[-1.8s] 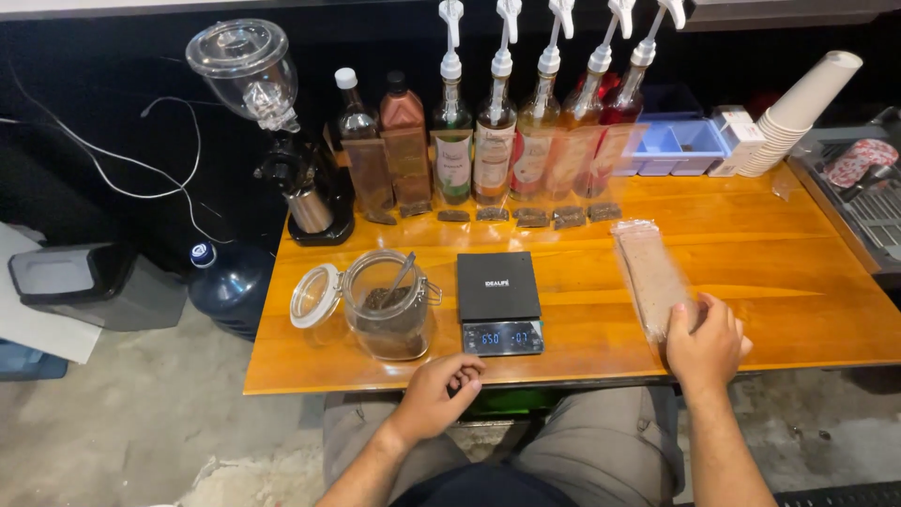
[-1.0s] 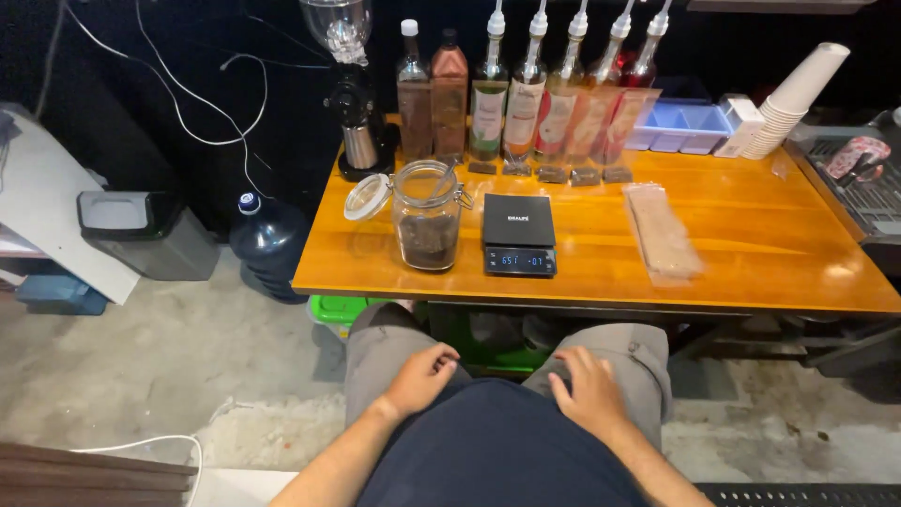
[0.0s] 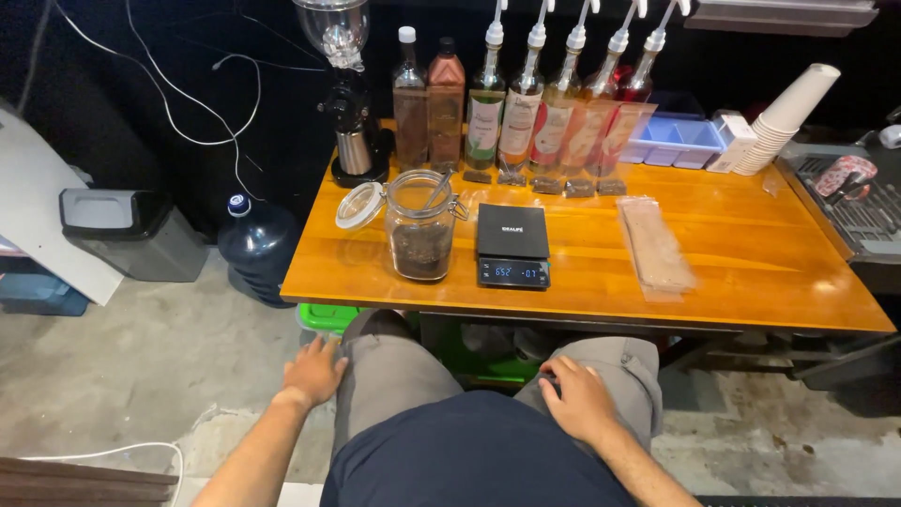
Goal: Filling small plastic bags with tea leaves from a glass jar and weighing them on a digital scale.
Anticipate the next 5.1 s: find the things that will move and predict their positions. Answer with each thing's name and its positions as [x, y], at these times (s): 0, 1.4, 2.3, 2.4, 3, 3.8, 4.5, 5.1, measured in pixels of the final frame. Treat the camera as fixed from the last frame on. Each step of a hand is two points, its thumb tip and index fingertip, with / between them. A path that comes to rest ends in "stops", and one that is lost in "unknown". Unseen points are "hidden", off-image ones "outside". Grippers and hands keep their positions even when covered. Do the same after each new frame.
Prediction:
small clear plastic bag: hidden hidden [654, 247] [662, 250] [687, 269] [465, 319] [466, 312] [458, 308]
left hand: [345, 360]/[337, 342] [433, 373]/[436, 365] [427, 375]/[433, 368] [427, 375]/[433, 369] [437, 363]/[444, 361] [451, 287]/[458, 279] [442, 289]/[448, 289] [434, 281]/[438, 285]
right hand: [541, 381]/[541, 376] [539, 379]/[538, 377] [670, 277]/[694, 277] [676, 278]/[704, 274] [706, 285]/[707, 282] [507, 355]/[504, 352] [503, 345]/[499, 341] [492, 346]/[488, 345]

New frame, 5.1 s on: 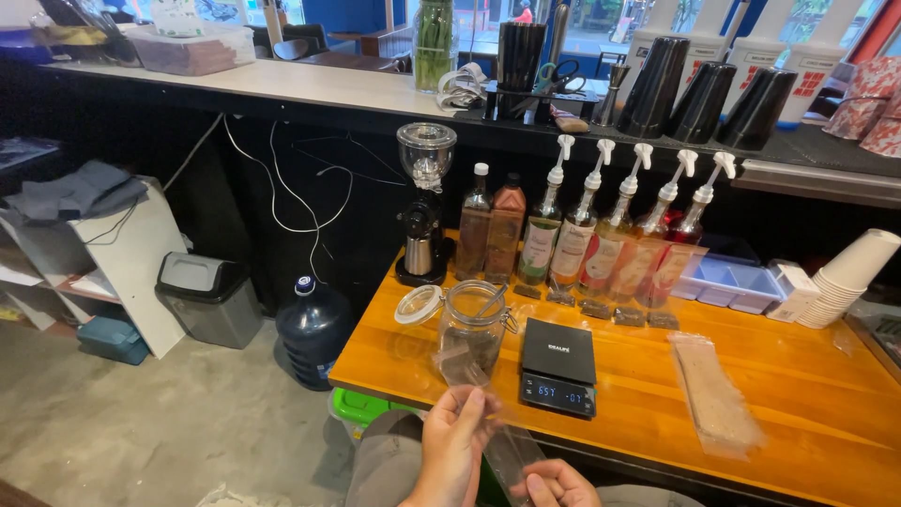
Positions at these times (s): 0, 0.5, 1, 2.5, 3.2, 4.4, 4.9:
small clear plastic bag: [496, 422] [486, 418] [479, 447] [474, 429] [416, 394] [411, 394] [422, 405]
metal spoon: [489, 301] [489, 301] [489, 301] [489, 301] [485, 308] [495, 302] [523, 293]
left hand: [477, 391]/[480, 395] [467, 383]/[473, 384] [471, 402]/[465, 408] [482, 438]/[469, 441] [431, 416]/[427, 396] [424, 411]/[423, 395] [435, 404]/[436, 389]
right hand: [527, 472]/[522, 470] [522, 466]/[519, 467] [500, 471]/[496, 469] [499, 485]/[498, 466] [492, 292]/[493, 285] [507, 281]/[497, 289] [556, 280]/[544, 279]

